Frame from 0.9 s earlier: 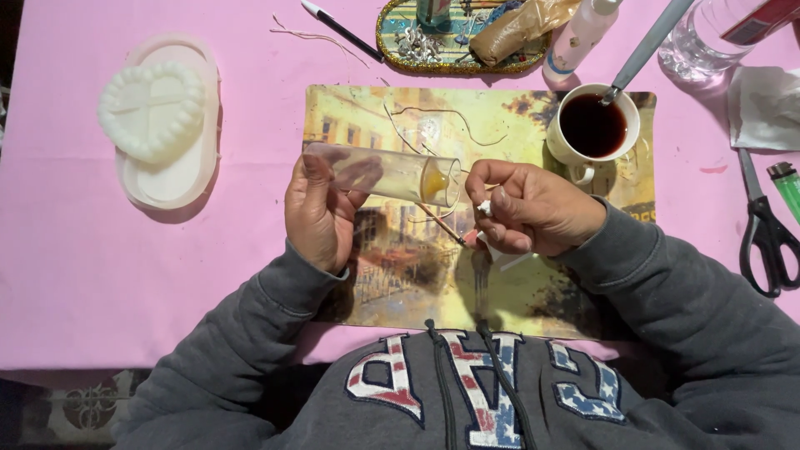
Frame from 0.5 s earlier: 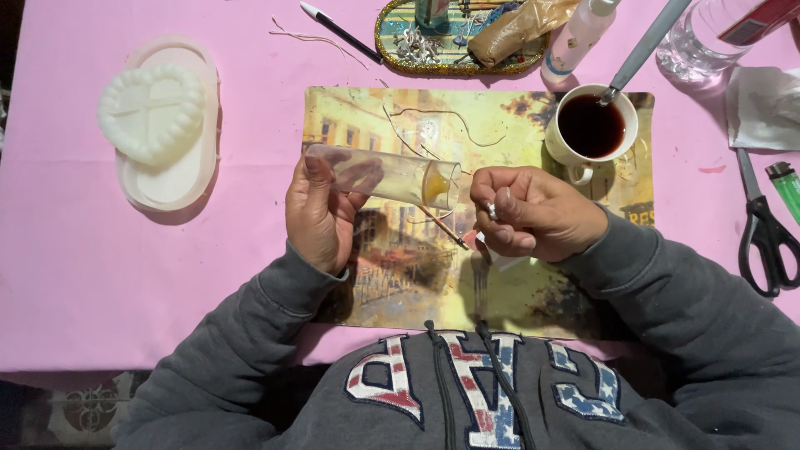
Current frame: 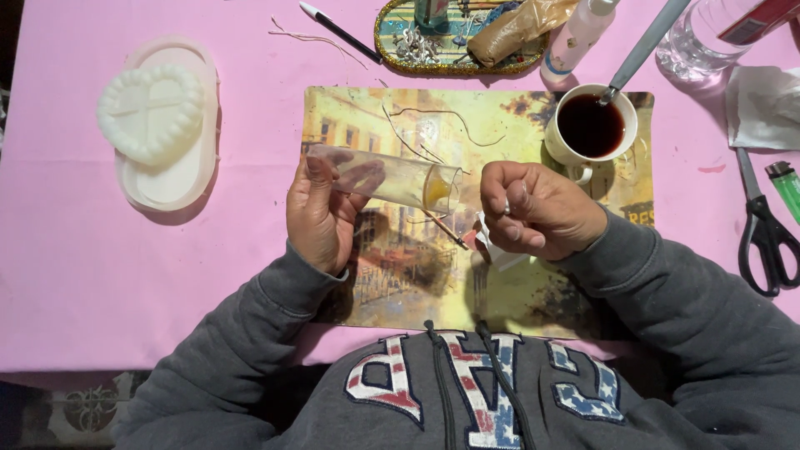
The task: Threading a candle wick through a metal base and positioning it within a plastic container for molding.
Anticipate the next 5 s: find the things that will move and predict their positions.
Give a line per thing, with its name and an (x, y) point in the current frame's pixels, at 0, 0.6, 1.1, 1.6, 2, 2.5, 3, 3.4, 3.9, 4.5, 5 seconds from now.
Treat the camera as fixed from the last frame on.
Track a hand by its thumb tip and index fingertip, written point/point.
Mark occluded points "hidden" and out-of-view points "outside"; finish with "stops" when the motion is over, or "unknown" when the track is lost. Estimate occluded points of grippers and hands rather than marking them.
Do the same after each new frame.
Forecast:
clear plastic cylindrical candle mold: (381, 177) (381, 174) (364, 146) (337, 140) (344, 129) (365, 172) (397, 171) (383, 166) (328, 133) (367, 239) (326, 250)
wooden stick with burnt ends: (444, 226) (444, 226) (444, 226) (444, 226) (444, 226) (444, 226) (444, 226) (478, 161) (458, 174) (422, 207) (391, 184)
thin white candle wick: (460, 171) (461, 170) (453, 160) (450, 158) hidden hidden hidden (460, 139) hidden hidden hidden
small white putty lump: (506, 206) hidden hidden hidden hidden hidden hidden hidden hidden (474, 145) (474, 145)
left hand: (311, 162)/(335, 156) (306, 157)/(331, 155) (288, 134)/(316, 136) (270, 105)/(266, 103) (289, 89)/(274, 74) (378, 134)/(358, 94) (425, 164)/(403, 96) (401, 195)/(333, 116) (301, 91)/(276, 68) (437, 221)/(435, 210) (400, 191)/(394, 197)
right hand: (522, 187)/(505, 208) (476, 179)/(469, 188) (495, 141)/(487, 160) (483, 140)/(470, 160) (465, 160)/(464, 150) (466, 204)/(454, 194) (458, 204)/(450, 194) (488, 156)/(470, 124) (476, 170)/(462, 161) (456, 210)/(448, 193) (512, 136)/(519, 130)

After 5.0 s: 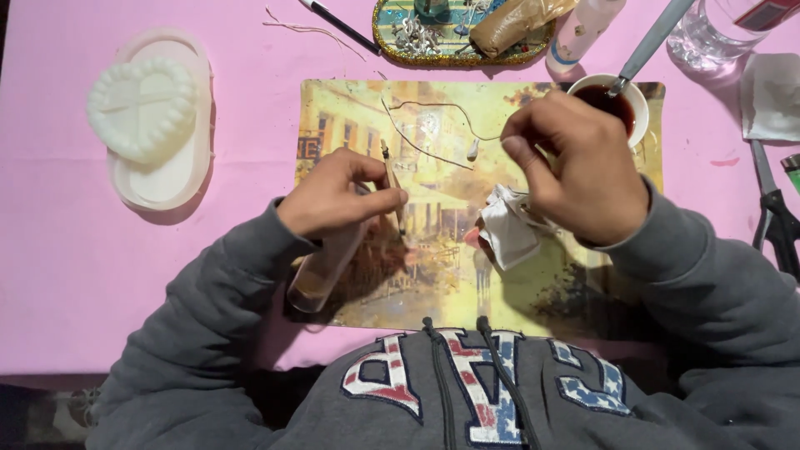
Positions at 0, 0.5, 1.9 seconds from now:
clear plastic cylindrical candle mold: (330, 252) (385, 185) (407, 180)
wooden stick with burnt ends: (394, 188) (425, 176) (425, 176)
thin white candle wick: hidden (485, 139) (466, 233)
left hand: (403, 196)/(397, 202) (344, 70)/(381, 97) (322, 90)/(369, 115)
right hand: (511, 142)/(517, 137) (499, 145)/(506, 141) (473, 236)/(484, 229)

